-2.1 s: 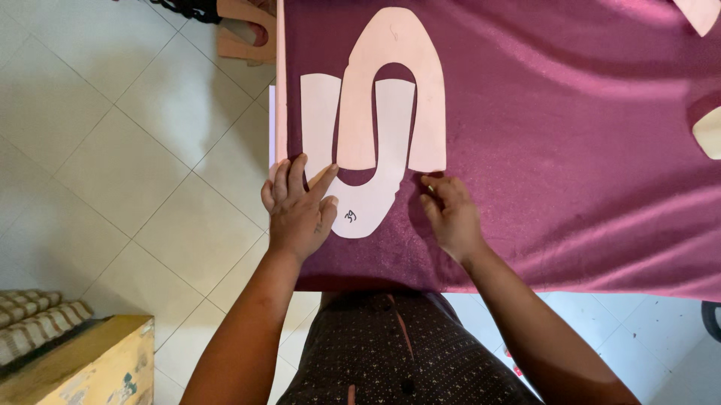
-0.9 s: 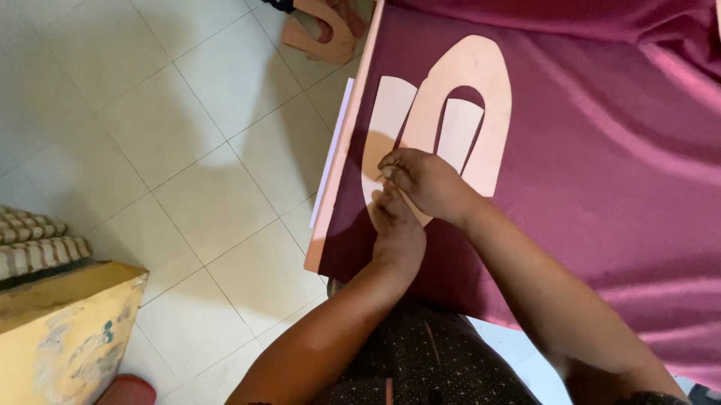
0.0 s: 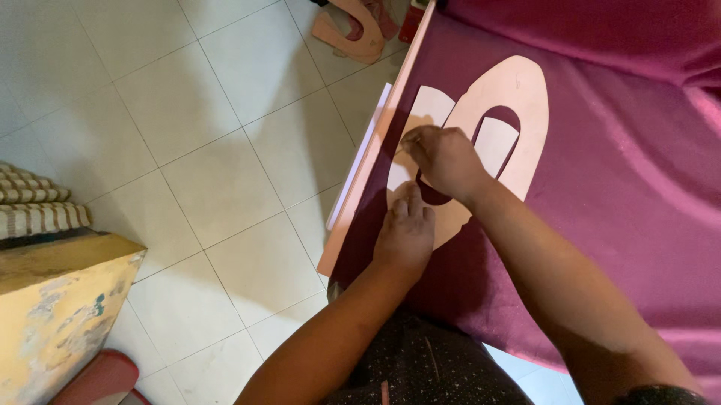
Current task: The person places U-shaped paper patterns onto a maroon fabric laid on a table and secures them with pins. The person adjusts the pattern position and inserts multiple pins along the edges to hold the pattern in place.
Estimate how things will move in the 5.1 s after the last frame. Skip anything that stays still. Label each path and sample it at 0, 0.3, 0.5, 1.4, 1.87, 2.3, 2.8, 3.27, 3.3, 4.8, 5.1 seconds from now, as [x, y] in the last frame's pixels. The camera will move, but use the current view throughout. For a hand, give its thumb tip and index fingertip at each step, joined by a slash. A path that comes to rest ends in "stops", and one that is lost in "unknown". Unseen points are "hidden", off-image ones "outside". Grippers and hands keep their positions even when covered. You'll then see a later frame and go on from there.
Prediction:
thin marking pen: [401, 147] [405, 139] [418, 105] [433, 77] [456, 91] [461, 96] [458, 94] [463, 97] [461, 98] [427, 191] [455, 201]
left hand: [420, 231]/[419, 209] [407, 208]/[409, 167] [411, 193]/[405, 150] [396, 177]/[423, 116] [391, 175]/[423, 117] [390, 175]/[423, 116] [387, 201]/[423, 119] [389, 205]/[423, 119] [389, 205]/[424, 119] [400, 188]/[412, 143] [395, 177]/[412, 137]
right hand: [397, 140]/[398, 138] [404, 124]/[405, 122] [413, 95]/[416, 94] [430, 62]/[433, 61] [450, 80]/[451, 76] [460, 89]/[462, 87] [453, 82]/[459, 84] [459, 92]/[461, 91] [456, 94]/[458, 93] [434, 198]/[433, 191] [457, 201]/[459, 197]

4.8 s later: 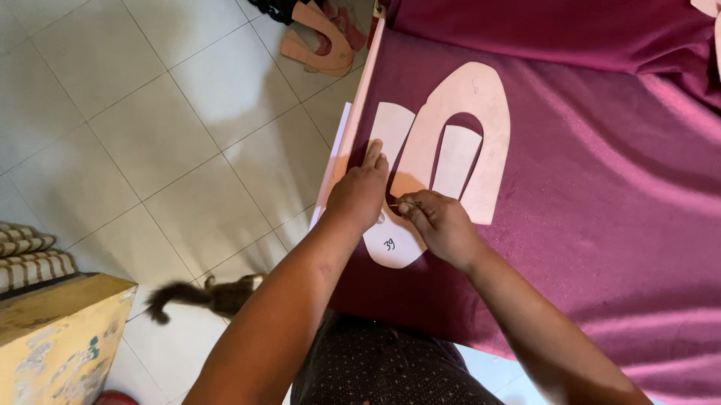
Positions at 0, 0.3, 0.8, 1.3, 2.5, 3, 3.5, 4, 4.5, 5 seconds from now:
thin marking pen: [397, 205] [427, 211] hidden hidden [451, 122] [478, 127] [487, 134] [475, 164] [465, 194] [451, 221]
left hand: [372, 203]/[379, 157] [365, 193]/[378, 151] [366, 212]/[378, 155] [363, 199]/[378, 155] [379, 207]/[433, 161] [373, 200]/[433, 160] [374, 202]/[433, 160] [369, 198]/[431, 160] [367, 212]/[429, 166] [387, 227]/[435, 162]
right hand: [404, 211]/[403, 204] [429, 211]/[431, 207] [435, 203]/[437, 199] [431, 199]/[434, 196] [455, 112]/[452, 117] [475, 117]/[478, 117] [488, 127]/[489, 127] [479, 150]/[476, 153] [467, 187]/[464, 188] [451, 221]/[450, 226]

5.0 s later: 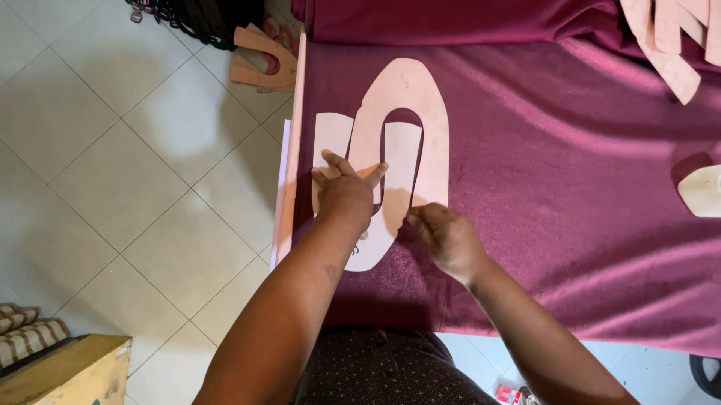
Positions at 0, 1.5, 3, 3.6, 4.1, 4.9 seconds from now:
thin marking pen: [409, 216] [382, 261] [375, 272] [375, 267] [337, 248] [319, 202]
left hand: [349, 235]/[384, 162] [363, 235]/[335, 181] [350, 239]/[336, 200] [343, 226]/[334, 205] [386, 271]/[379, 260] [385, 261]/[371, 240]
right hand: [408, 216]/[410, 221] [386, 260]/[386, 260] [373, 277]/[373, 269] [375, 270]/[377, 264] [345, 250]/[340, 244] [323, 206]/[321, 204]

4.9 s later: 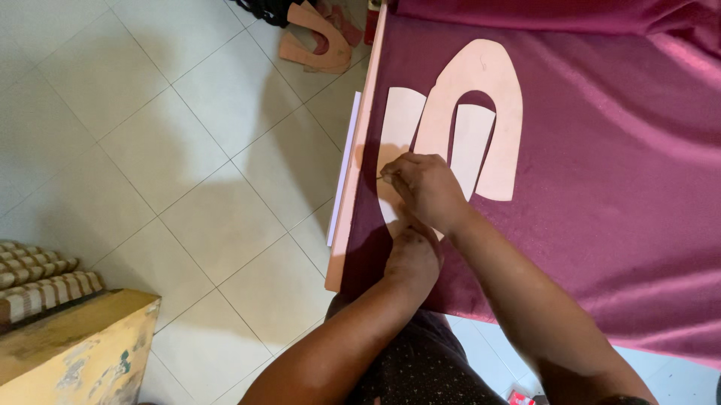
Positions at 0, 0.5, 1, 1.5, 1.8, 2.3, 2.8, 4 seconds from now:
white U-shaped paper pattern marked 39: [391, 202] [391, 202] [391, 202] [444, 216] [455, 157] [500, 72] [498, 74] [494, 75]
pink U-shaped paper pattern: [479, 75] [479, 75] [520, 40] outside stops
thin marking pen: [383, 177] [481, 180] [507, 199] [535, 219] [552, 231] [548, 219] hidden hidden
left hand: [431, 247]/[418, 225] [413, 245]/[402, 215] [419, 229]/[387, 187] [402, 200]/[374, 175] [395, 179]/[398, 171] [414, 185]/[397, 146] [410, 184]/[411, 153] [411, 183]/[408, 154]
right hand: [387, 181]/[385, 179] [475, 167]/[478, 157] [529, 157]/[535, 159] [600, 138]/[587, 151] [559, 157]/[526, 180] [510, 158]/[506, 165] [502, 160]/[514, 159] [498, 165]/[512, 162]

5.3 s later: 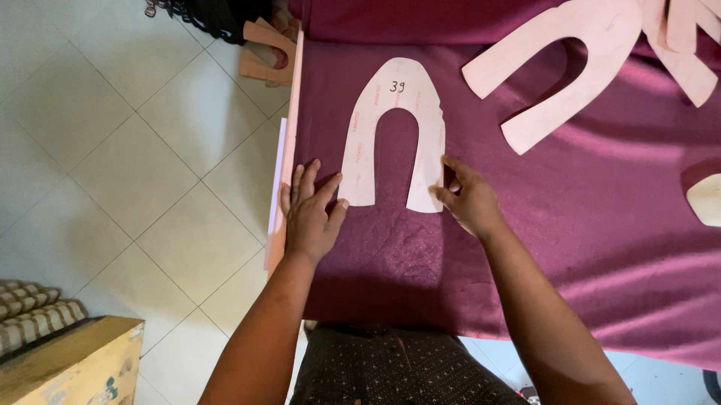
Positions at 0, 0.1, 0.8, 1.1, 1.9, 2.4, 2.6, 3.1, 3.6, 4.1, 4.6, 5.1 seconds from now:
white U-shaped paper pattern marked 39: [397, 96] [398, 95] [398, 98] [398, 99] [396, 99] [401, 101] [406, 99] [416, 96] [442, 91] [451, 85] [448, 90] [439, 101]
left hand: [346, 202]/[341, 174] [345, 202]/[342, 174] [337, 201]/[344, 179] [351, 211]/[338, 175] [352, 203]/[338, 175] [359, 215]/[349, 182] [362, 218]/[351, 183] [365, 226]/[352, 192] [386, 228]/[372, 190] [394, 220]/[381, 181] [390, 226]/[379, 184] [382, 236]/[370, 194]
right hand: [430, 191]/[446, 155] [430, 191]/[447, 157] [431, 194]/[445, 160] [432, 196]/[447, 162] [429, 196]/[445, 162] [437, 207]/[454, 170] [448, 209]/[461, 172] [456, 222]/[461, 192] [455, 314]/[462, 289] [463, 221]/[491, 196] [463, 222]/[496, 189] [453, 234]/[486, 202]

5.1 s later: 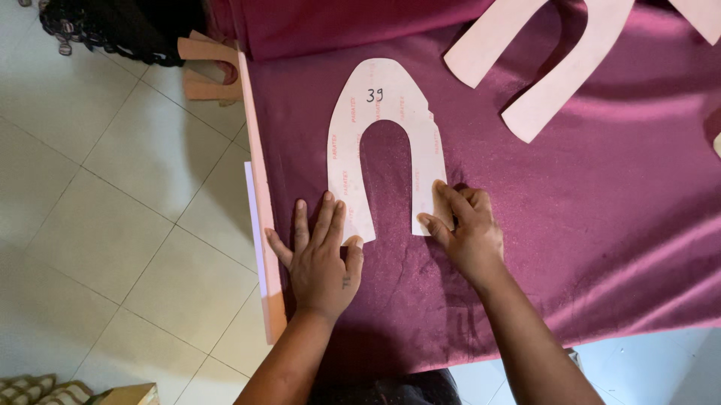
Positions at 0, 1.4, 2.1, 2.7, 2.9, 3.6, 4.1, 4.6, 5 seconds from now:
white U-shaped paper pattern marked 39: [380, 107] [382, 95] [379, 90] [368, 89] [363, 93] [348, 103] [352, 102] [357, 100] [359, 98]
thin marking pen: hidden hidden hidden [445, 190] [465, 209] [441, 223] [442, 213] [451, 209] [451, 207]
left hand: [356, 240]/[337, 205] [355, 225]/[341, 190] [317, 207]/[331, 181] [357, 207]/[337, 188] [392, 209]/[347, 166] [386, 224]/[334, 182] [384, 219]/[341, 180] [330, 236]/[307, 202] [330, 232]/[311, 201]
right hand: [420, 222]/[443, 186] [422, 210]/[444, 174] [432, 198]/[451, 162] [433, 195]/[436, 164] [455, 202]/[453, 183] [419, 229]/[422, 203] [420, 222]/[426, 192] [426, 218]/[428, 181] [427, 217]/[429, 179]

